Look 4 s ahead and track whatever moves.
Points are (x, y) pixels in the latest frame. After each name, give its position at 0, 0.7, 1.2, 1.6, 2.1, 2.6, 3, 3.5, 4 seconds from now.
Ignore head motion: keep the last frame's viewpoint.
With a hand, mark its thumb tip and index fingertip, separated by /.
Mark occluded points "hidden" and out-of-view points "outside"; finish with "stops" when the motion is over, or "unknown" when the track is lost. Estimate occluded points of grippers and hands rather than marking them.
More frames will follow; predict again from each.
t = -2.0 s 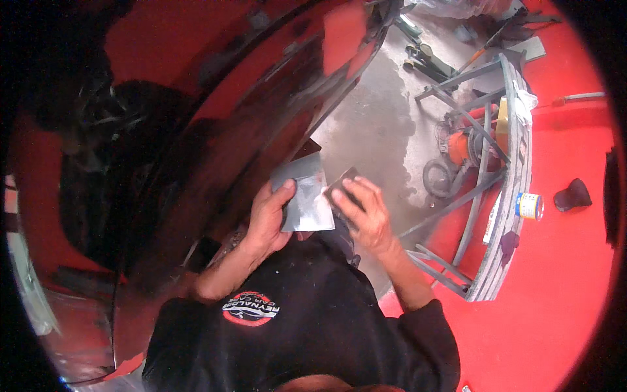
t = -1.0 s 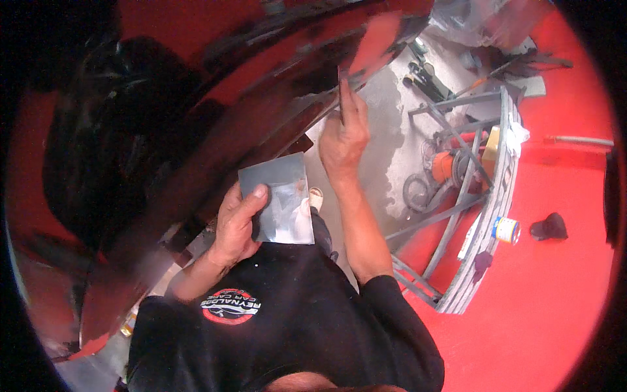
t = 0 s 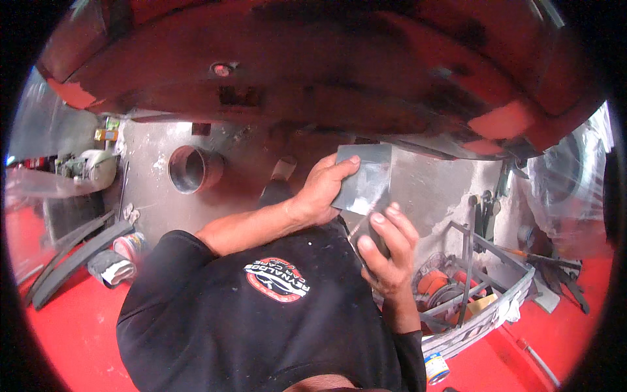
metal putty spreader: (364, 178) (330, 180) (277, 169) (198, 170) (197, 204) (236, 249) (239, 245) (237, 243) (235, 241)
metal putty spreader: (370, 231) (361, 231) (317, 205) (253, 175) (219, 52) (211, 24) (229, 15) (207, 10) (197, 29)
left hand: (357, 159)/(371, 157) (316, 165)/(327, 157) (258, 159)/(272, 153) (187, 163)/(192, 159) (188, 203)/(191, 200) (225, 253)/(227, 249) (228, 251)/(229, 245) (226, 248)/(228, 243) (224, 246)/(227, 241)
right hand: (362, 245)/(359, 232) (360, 250)/(349, 238) (327, 216)/(304, 200) (262, 174)/(268, 149) (243, 79)/(209, 72) (226, 39)/(198, 48) (245, 36)/(214, 42) (223, 30)/(202, 35) (220, 46)/(198, 54)

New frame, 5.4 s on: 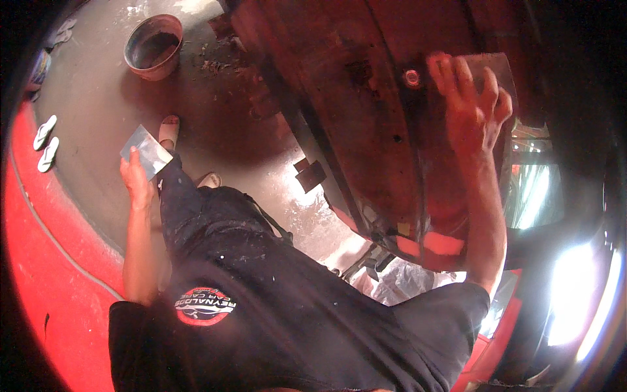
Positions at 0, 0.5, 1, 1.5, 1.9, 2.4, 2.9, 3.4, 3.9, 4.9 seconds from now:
metal putty spreader: (147, 152) (154, 142) (304, 164) (292, 48) (186, 7) (142, 13) outside (160, 3) outside outside
metal putty spreader: (476, 78) (476, 120) (338, 185) (321, 142) (443, 110) (451, 86) (461, 118) (457, 95) (429, 75) (442, 87)
left hand: (132, 147)/(136, 143) (138, 136)/(144, 130) (295, 136)/(310, 132) (285, 27)/(285, 33) outside (154, 6)/(154, 7) outside outside outside outside
right hand: (457, 89)/(444, 65) (462, 134)/(455, 108) (331, 221)/(323, 201) (321, 173)/(330, 143) (436, 117)/(456, 113) (432, 78)/(456, 87) (446, 117)/(466, 120) (443, 100)/(461, 93) (415, 87)/(441, 81) (426, 88)/(449, 83)

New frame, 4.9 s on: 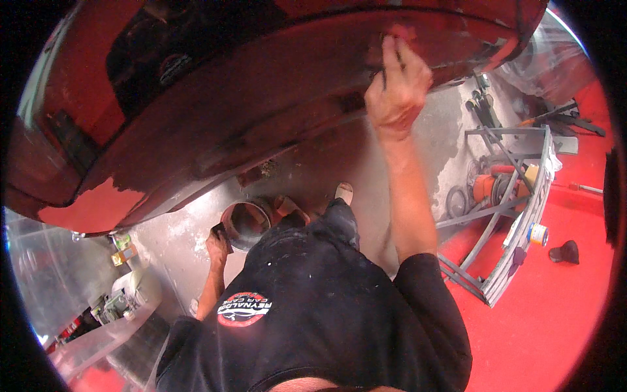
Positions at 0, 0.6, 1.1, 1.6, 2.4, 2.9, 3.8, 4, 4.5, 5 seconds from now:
metal putty spreader: (222, 237) (228, 220) (240, 191) (246, 190) (335, 165) (354, 156) (269, 179) (246, 233) (217, 221) (217, 229)
metal putty spreader: (387, 49) (417, 42) (396, 60) (345, 75) (377, 170) (394, 180) (427, 107) (421, 71) (393, 42) (412, 38)
left hand: (219, 231)/(218, 230) (225, 215)/(224, 213) (237, 193)/(238, 185) (242, 187)/(242, 178) (317, 157)/(318, 144) (345, 150)/(350, 148) (282, 191)/(273, 185) (248, 229)/(241, 228) (222, 217)/(221, 216) (222, 227)/(220, 223)
right hand: (386, 66)/(385, 41) (412, 61)/(416, 35) (399, 79)/(396, 52) (346, 94)/(343, 69) (371, 193)/(367, 170) (390, 213)/(384, 196) (429, 115)/(428, 95) (422, 81)/(422, 59) (392, 64)/(390, 40) (416, 60)/(412, 36)

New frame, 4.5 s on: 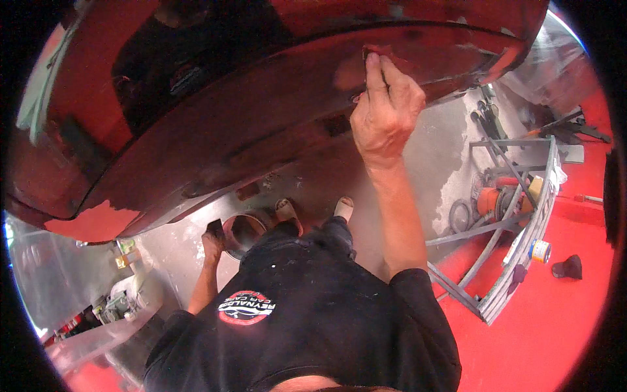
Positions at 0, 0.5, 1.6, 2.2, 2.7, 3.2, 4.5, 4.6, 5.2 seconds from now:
metal putty spreader: (216, 232) (215, 240) (211, 237) (214, 229) (212, 231) (222, 235) (333, 194) (337, 195) (277, 196)
metal putty spreader: (372, 63) (392, 57) (398, 67) (409, 88) (359, 89) (393, 60) (392, 199) (397, 196) (395, 116)
left hand: (220, 229)/(219, 228) (220, 238)/(218, 234) (216, 233)/(214, 231) (223, 230)/(218, 222) (218, 228)/(216, 225) (231, 231)/(227, 225) (321, 189)/(327, 175) (323, 188)/(328, 173) (266, 191)/(270, 180)
right hand: (372, 86)/(369, 61) (397, 81)/(391, 55) (402, 87)/(399, 61) (407, 110)/(408, 84) (356, 110)/(358, 83) (399, 87)/(387, 57) (390, 220)/(384, 204) (396, 217)/(392, 201) (402, 129)/(403, 98)

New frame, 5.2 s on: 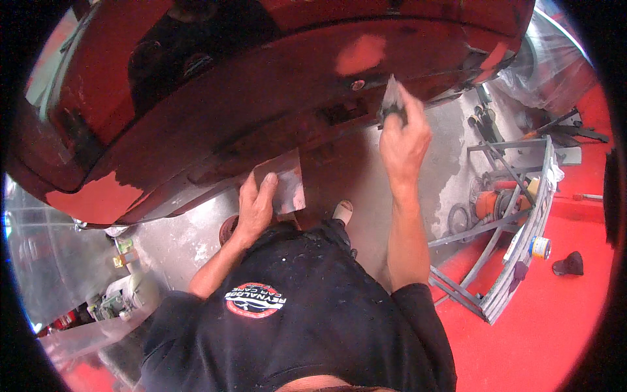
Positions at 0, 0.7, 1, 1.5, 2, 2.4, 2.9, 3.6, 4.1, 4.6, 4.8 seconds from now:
metal putty spreader: (281, 182) (270, 184) (276, 184) (308, 160) (380, 150) (426, 149) (387, 174) (390, 161) (409, 142) (437, 148) (435, 141)
metal putty spreader: (393, 102) (374, 87) (383, 76) (335, 188) (430, 202) (458, 181) (503, 57) (478, 73) (478, 120) (454, 191) (461, 189)
left hand: (271, 176)/(274, 167) (263, 170)/(265, 166) (266, 174)/(270, 167) (300, 150)/(312, 148) (371, 136)/(371, 129) (420, 136)/(419, 132) (381, 163)/(379, 160) (383, 147)/(378, 144) (403, 126)/(399, 125) (436, 131)/(433, 130) (433, 135)/(430, 126)
right hand: (400, 113)/(400, 85) (381, 104)/(380, 77) (385, 95)/(384, 68) (323, 229)/(312, 206) (436, 212)/(440, 203) (458, 193)/(462, 176) (499, 62)/(500, 47) (469, 81)/(470, 65) (477, 136)/(481, 120) (450, 204)/(450, 190) (460, 200)/(467, 185)

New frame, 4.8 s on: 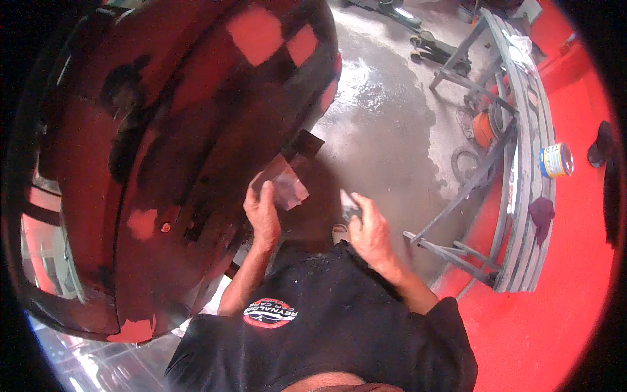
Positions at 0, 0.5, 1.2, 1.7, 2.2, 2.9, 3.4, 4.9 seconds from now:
metal putty spreader: (280, 183) (328, 180) (368, 81) (380, 51) (404, 15) outside outside outside
metal putty spreader: (349, 206) (331, 189) (378, 76) (397, 42) (419, 17) outside outside outside
left hand: (268, 184)/(266, 174) (321, 175)/(336, 173) (369, 79)/(379, 79) (381, 50)/(384, 48) (407, 15)/(404, 13) outside outside outside
right hand: (357, 216)/(354, 196) (339, 197)/(336, 180) (379, 76)/(377, 71) (399, 40)/(397, 40) (415, 8)/(415, 11) outside outside outside

